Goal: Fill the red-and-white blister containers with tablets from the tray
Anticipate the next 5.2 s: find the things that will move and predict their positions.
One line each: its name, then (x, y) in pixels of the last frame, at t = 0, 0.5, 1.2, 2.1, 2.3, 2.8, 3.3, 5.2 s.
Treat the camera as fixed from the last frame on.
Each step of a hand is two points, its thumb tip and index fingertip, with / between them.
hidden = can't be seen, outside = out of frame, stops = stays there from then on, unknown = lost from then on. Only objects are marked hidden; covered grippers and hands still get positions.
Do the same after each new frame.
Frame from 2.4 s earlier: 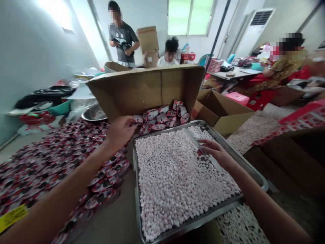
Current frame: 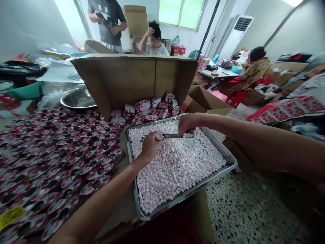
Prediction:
long narrow metal scoop: (174, 136) (190, 145) (179, 137) (200, 135) (190, 131) (172, 143) (176, 139) (189, 134)
red-and-white oval container: (159, 137) (172, 132) (160, 129) (157, 133) (152, 133) (146, 135) (153, 144) hidden
left hand: (163, 138)/(161, 132) (176, 134)/(170, 131) (161, 133)/(160, 126) (164, 139)/(160, 132) (158, 137)/(152, 130) (148, 139)/(146, 133) (157, 149)/(155, 141) unknown
right hand: (181, 135)/(184, 134) (198, 156)/(197, 157) (188, 143)/(186, 141) (205, 138)/(206, 139) (196, 140)/(194, 140) (179, 145)/(178, 145) (181, 139)/(183, 138) (192, 136)/(192, 138)

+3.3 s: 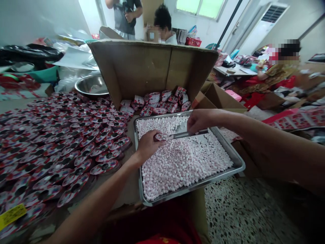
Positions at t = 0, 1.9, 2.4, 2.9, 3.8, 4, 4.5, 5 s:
long narrow metal scoop: (186, 134) (198, 131) (200, 127) (193, 134) (186, 161) (185, 151) (182, 139) (224, 150)
red-and-white oval container: hidden hidden hidden (153, 113) (177, 142) (166, 138) (165, 143) (159, 137)
right hand: (191, 135)/(193, 134) (201, 134)/(201, 136) (203, 133)/(203, 133) (206, 136)/(202, 137) (196, 157)/(194, 160) (197, 151)/(196, 152) (194, 134)/(192, 137) (230, 145)/(229, 148)

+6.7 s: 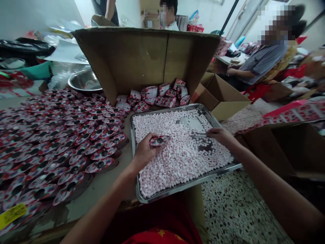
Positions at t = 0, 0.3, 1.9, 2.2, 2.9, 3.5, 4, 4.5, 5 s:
long narrow metal scoop: hidden (203, 137) hidden (199, 129) (212, 129) (213, 134) (182, 135) (178, 127) (202, 121)
red-and-white oval container: (159, 141) (157, 142) outside hidden hidden hidden hidden hidden hidden
red-and-white oval container: hidden hidden hidden hidden (142, 103) (144, 121) (170, 120) (161, 128) (160, 125)
left hand: (162, 147)/(159, 139) (160, 148)/(156, 140) outside unknown

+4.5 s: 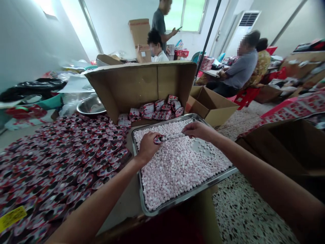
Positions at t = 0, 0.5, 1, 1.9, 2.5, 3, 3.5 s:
long narrow metal scoop: (174, 136) (195, 129) (194, 133) (176, 138) (178, 137) (188, 148) (188, 142)
red-and-white oval container: (159, 139) (158, 137) (166, 128) (163, 131) (164, 139) (181, 135) (167, 133)
left hand: (160, 143)/(161, 137) (163, 142)/(159, 135) (171, 131)/(166, 126) (165, 136)/(164, 128) (169, 144)/(168, 136) (184, 137)/(179, 133) (170, 137)/(169, 130)
right hand: (182, 133)/(182, 135) (206, 129)/(204, 129) (199, 145)/(196, 141) (182, 143)/(185, 142) (189, 138)/(190, 138) (193, 156)/(191, 156) (194, 145)/(193, 145)

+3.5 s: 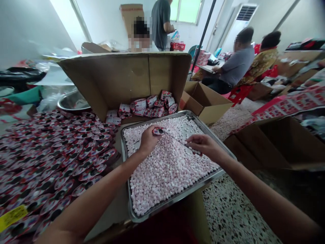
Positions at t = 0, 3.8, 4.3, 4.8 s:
long narrow metal scoop: (180, 142) (194, 133) (183, 145) (165, 166)
red-and-white oval container: hidden hidden (157, 190) (156, 199)
right hand: (187, 145)/(186, 145) (195, 140)/(196, 141) (190, 154)/(188, 155) (173, 177)/(173, 179)

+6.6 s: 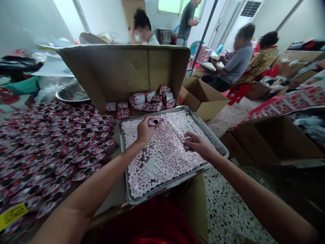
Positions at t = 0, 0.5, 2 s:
long narrow metal scoop: (176, 134) (165, 131) (172, 133)
red-and-white oval container: (155, 122) (152, 129) (156, 124)
left hand: (159, 125)/(155, 118) (155, 133)/(156, 125) (158, 128)/(155, 122)
right hand: (182, 142)/(185, 139) (171, 135)/(174, 132) (180, 137)/(182, 136)

